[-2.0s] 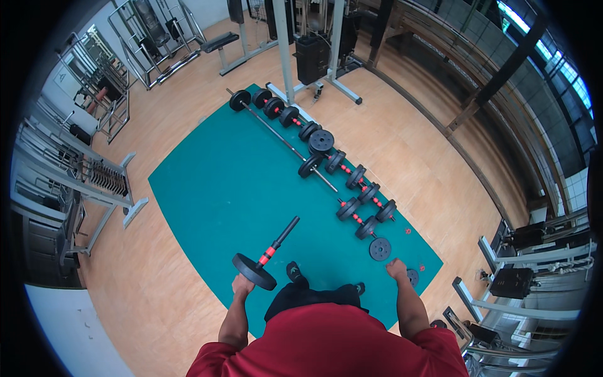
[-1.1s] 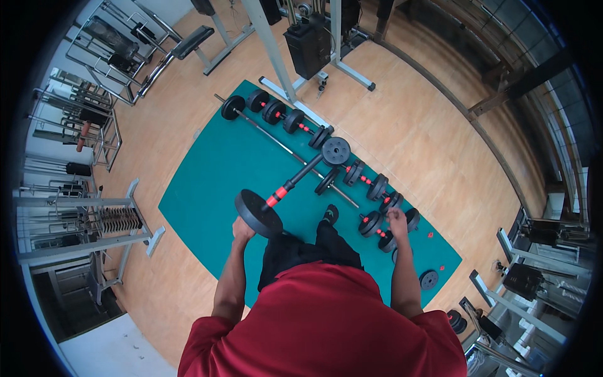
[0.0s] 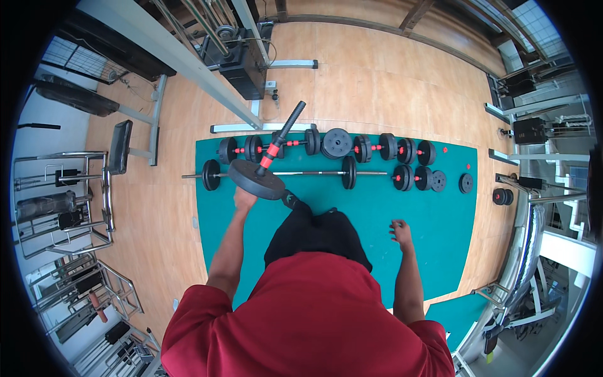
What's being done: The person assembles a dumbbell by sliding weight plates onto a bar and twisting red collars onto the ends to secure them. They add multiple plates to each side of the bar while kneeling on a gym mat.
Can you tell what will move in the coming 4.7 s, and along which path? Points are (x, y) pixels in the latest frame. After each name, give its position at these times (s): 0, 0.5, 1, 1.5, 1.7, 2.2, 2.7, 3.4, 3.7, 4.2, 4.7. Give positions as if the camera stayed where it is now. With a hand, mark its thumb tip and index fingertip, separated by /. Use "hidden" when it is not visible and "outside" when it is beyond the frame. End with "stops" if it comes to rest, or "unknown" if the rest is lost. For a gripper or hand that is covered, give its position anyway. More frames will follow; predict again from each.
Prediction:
dumbbell bar with red grip: (270, 156) (299, 159) (304, 141) (300, 145) (305, 149) (308, 152) (310, 148) (315, 150) (317, 156) (322, 183) (372, 217)
black weight plate: (256, 179) (283, 171) (290, 151) (286, 156) (290, 158) (293, 161) (295, 159) (300, 160) (301, 162) (303, 181) (351, 201)
black weight plate: (337, 142) (337, 142) (339, 141) (353, 136) (353, 130) (344, 130) (343, 126) (321, 143) (334, 151) (346, 185) (391, 233)
left hand: (259, 182)/(251, 177) (283, 177)/(277, 172) (290, 158)/(286, 152) (288, 161)/(283, 154) (291, 163)/(287, 156) (293, 165)/(290, 159) (296, 165)/(293, 159) (300, 165)/(297, 160) (300, 167)/(297, 163) (296, 185)/(294, 178) (341, 206)/(341, 196)
right hand: (393, 222)/(392, 222) (340, 168)/(346, 162) (329, 158)/(333, 141) (355, 138)/(357, 132) (355, 133)/(358, 125) (344, 134)/(348, 123) (344, 131)/(348, 121) (321, 151)/(323, 139) (348, 152)/(342, 141) (354, 190)/(355, 188) (391, 241)/(393, 240)

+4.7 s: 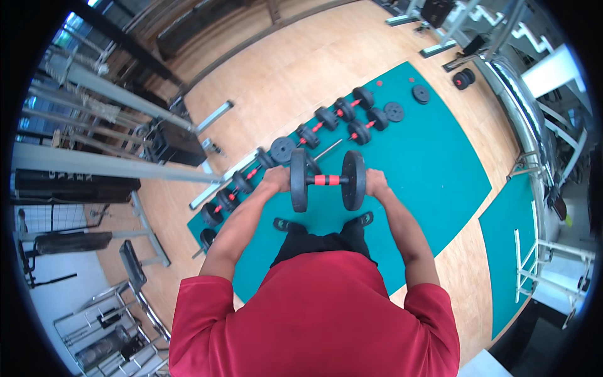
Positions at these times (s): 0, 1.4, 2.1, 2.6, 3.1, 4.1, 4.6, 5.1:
dumbbell bar with red grip: (327, 180) (466, 126) (459, 101) (463, 116) (430, 121) (410, 121) stops
black weight plate: (299, 180) (452, 116) (449, 104) (458, 126) (425, 131) (403, 127) stops
black weight plate: (353, 180) (479, 135) (469, 98) (468, 107) (435, 112) (417, 113) stops
left hand: (291, 189)/(287, 182) (450, 113)/(446, 110) (447, 108)/(441, 107) (456, 133)/(450, 133) (427, 134)/(420, 136) (405, 130)/(401, 130) stops
right hand: (363, 187)/(366, 185) (481, 144)/(481, 143) (474, 98)/(471, 98) (472, 104)/(470, 103) (439, 109)/(436, 109) (419, 114)/(418, 112) stops

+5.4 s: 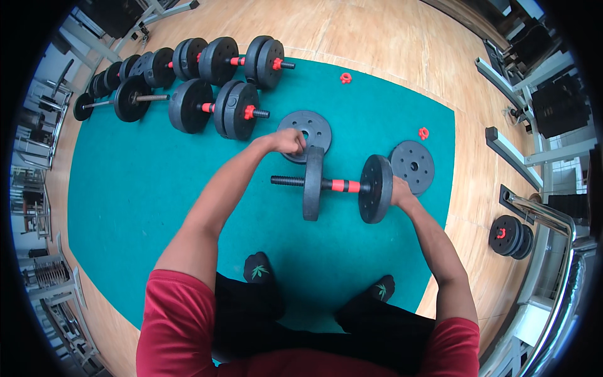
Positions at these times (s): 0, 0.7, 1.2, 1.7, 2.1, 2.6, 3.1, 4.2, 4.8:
black weight plate: (375, 189) (375, 192) (376, 190) (376, 186) (373, 192) (377, 190) (378, 191) (430, 229) (410, 233)
black weight plate: (304, 136) (303, 136) (267, 157) (273, 176) (290, 181) (298, 180) (298, 181) (292, 186) (291, 185)
left hand: (298, 159)/(304, 150) (299, 163)/(317, 132) (275, 150)/(273, 145) (268, 171)/(269, 166) (292, 177)/(286, 163) (288, 188)/(291, 179) (289, 187)/(285, 181) (286, 190)/(286, 184) (282, 188)/(281, 183)
right hand: (383, 194)/(385, 190) (383, 196)/(385, 192) (383, 196)/(384, 190) (382, 194)/(383, 188) (379, 198)/(381, 193) (384, 202)/(379, 185) (381, 191)/(395, 184) (439, 229)/(453, 218) (424, 215)/(421, 205)

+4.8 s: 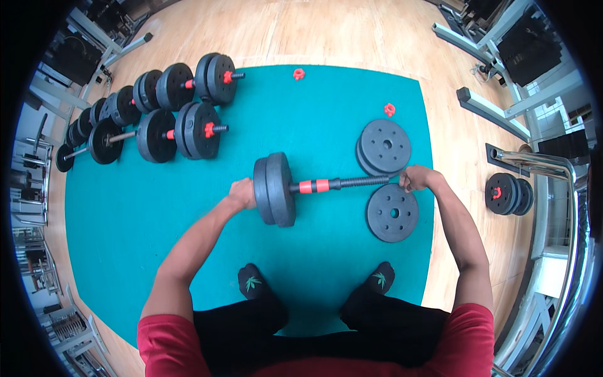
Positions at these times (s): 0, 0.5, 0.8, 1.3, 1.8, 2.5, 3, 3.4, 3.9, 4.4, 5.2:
dumbbell bar with red grip: (314, 187) (312, 186) (295, 168) (267, 160) (264, 162) (288, 180) (270, 200) (269, 201) (270, 201) (271, 198) (274, 197)
black weight plate: (281, 189) (281, 197) (282, 196) (280, 176) (282, 175) (324, 178) (295, 189) (292, 188) (295, 187) (299, 186) (302, 184)
black weight plate: (264, 191) (264, 201) (275, 212) (289, 194) (296, 186) (347, 175) (313, 183) (308, 180) (311, 179) (313, 180) (317, 178)
red screw collar: (389, 109) (390, 108) (380, 132) (348, 198) (321, 215) hidden hidden (355, 152) (334, 168) stops
left hand: (257, 196)/(257, 192) (263, 209)/(259, 205) (283, 215)/(275, 208) (308, 196)/(298, 205) (310, 184)/(320, 195) (264, 191)/(270, 161) (281, 202)/(277, 200) stops
right hand: (408, 192)/(403, 183) (380, 118)/(383, 110) (382, 109)/(386, 107) (342, 203)/(342, 195) (317, 218)/(322, 203) (355, 179)/(357, 174) (336, 181)/(341, 171) (350, 141)/(348, 149) (341, 167)/(333, 156) (339, 155)/(341, 168) (352, 172)/(342, 174)

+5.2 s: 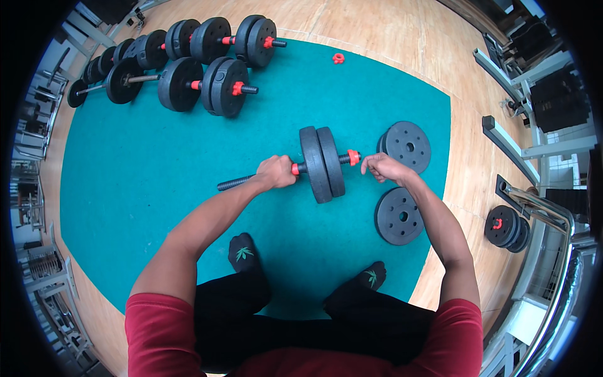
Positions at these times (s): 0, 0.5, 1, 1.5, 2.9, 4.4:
left hand: (287, 177)/(286, 175) (288, 176)/(286, 174) (286, 177)/(283, 175) (286, 178)/(283, 175) (287, 174)/(285, 169) (289, 164)/(286, 160)
right hand: (367, 165)/(357, 164) (367, 167)/(355, 164) (365, 164)/(354, 164) (360, 177)/(348, 176) (344, 155)/(341, 154) (341, 170)/(338, 160)

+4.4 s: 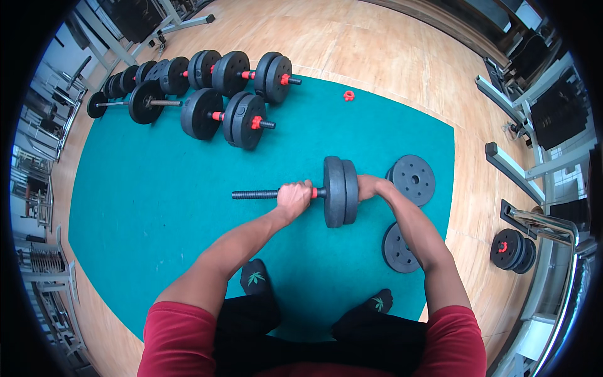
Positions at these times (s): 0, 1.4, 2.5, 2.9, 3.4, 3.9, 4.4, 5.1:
dumbbell bar with red grip: (300, 193) (297, 193) (303, 197) (302, 188) (303, 182) (303, 190) (303, 191) (325, 215)
black weight plate: (350, 192) (345, 194) (352, 199) (345, 193) (349, 186) (348, 188) (348, 187) (336, 165)
left hand: (304, 196)/(302, 192) (312, 200)/(312, 191) (313, 200)/(315, 192) (310, 195)/(310, 190) (312, 190)/(312, 184) (311, 194)/(311, 190) (312, 195)/(312, 189) (339, 200)/(333, 204)
right hand: (353, 203)/(350, 194) (357, 205)/(354, 190) (358, 212)/(357, 210) (357, 200)/(356, 188) (361, 184)/(359, 184) (360, 187)/(359, 183) (358, 187)/(359, 181) (371, 198)/(382, 180)

